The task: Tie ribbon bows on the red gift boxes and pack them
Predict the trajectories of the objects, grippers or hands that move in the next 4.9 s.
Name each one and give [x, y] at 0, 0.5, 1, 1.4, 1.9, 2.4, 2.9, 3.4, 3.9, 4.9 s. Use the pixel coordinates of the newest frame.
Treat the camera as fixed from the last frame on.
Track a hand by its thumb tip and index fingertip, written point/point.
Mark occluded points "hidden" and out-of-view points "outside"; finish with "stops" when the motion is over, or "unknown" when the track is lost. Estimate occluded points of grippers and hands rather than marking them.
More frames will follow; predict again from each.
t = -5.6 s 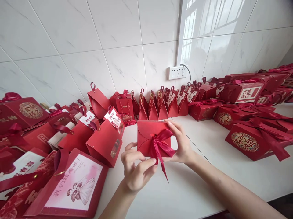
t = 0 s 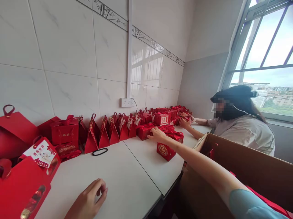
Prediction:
red gift box with ribbon bow: [145, 131] [144, 131] [139, 139] [95, 168] [94, 172] [102, 164] [100, 163] [100, 162] [97, 168] [100, 168]
left hand: [105, 189]/[100, 196] [101, 186]/[96, 192] [99, 186]/[95, 194] [66, 182]/[65, 175] [58, 175]/[69, 170] [76, 171]/[81, 171] [81, 171]/[89, 165] [90, 171]/[89, 167] [89, 174]/[83, 169] [89, 171]/[86, 174]
right hand: [148, 137]/[151, 133] [141, 133]/[146, 130] [141, 134]/[145, 130] [105, 171]/[106, 149] [102, 182]/[109, 147] [116, 151]/[114, 148] [110, 158]/[108, 152] [113, 154]/[112, 153] [107, 165]/[111, 157] [109, 159]/[115, 164]

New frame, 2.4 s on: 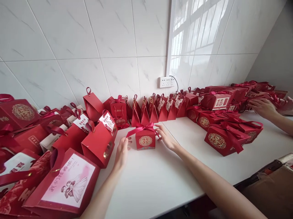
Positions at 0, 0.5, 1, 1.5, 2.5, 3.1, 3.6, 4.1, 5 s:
left hand: [127, 137]/[130, 137] [131, 138]/[135, 135] [137, 140]/[135, 137] [137, 142]/[132, 137] [136, 140]/[134, 141] [135, 139]/[134, 145] [135, 142]/[134, 145] [146, 150]/[143, 155] [147, 152]/[144, 157]
right hand: [157, 128]/[154, 125] [153, 133]/[149, 128] [154, 130]/[153, 129] [150, 139]/[152, 133] [152, 134]/[157, 140] [153, 130]/[155, 138] [149, 151]/[149, 123] [149, 153]/[146, 128] [148, 154]/[151, 125]

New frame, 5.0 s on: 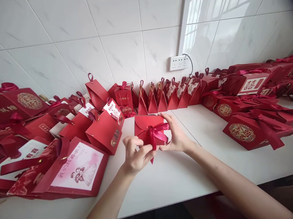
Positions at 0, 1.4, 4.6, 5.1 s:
red gift box with ribbon bow: [149, 130] [158, 119] hidden hidden
red gift box with ribbon bow: [250, 131] [250, 131] [250, 131] [254, 127]
left hand: [155, 143]/[152, 148] [129, 127]/[130, 132] [163, 151]/[158, 151] [162, 150]/[159, 154]
right hand: [156, 144]/[159, 112] [162, 133]/[168, 104] unknown

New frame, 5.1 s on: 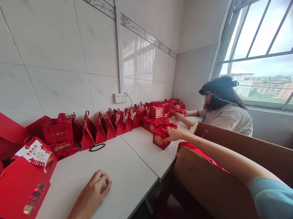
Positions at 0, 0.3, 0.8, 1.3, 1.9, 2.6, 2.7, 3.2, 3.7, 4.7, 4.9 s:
red gift box with ribbon bow: [162, 137] [159, 137] [110, 148] [86, 162] [93, 158] [98, 156] [98, 155] [98, 157] [93, 160] stops
left hand: [111, 181]/[108, 188] [110, 181]/[107, 186] [87, 170]/[87, 170] [63, 170]/[65, 168] [81, 170]/[77, 177] [93, 170]/[91, 175] [94, 171]/[94, 173] [87, 168]/[84, 174] [83, 166]/[81, 170] [85, 169]/[80, 175] [85, 168]/[82, 174]
right hand: [163, 141]/[164, 129] [162, 141]/[162, 127] [119, 154]/[114, 134] [99, 169]/[91, 148] [100, 156]/[103, 145] [104, 149]/[108, 152] [105, 148]/[108, 151] [105, 148]/[108, 151] [100, 155]/[104, 157] stops

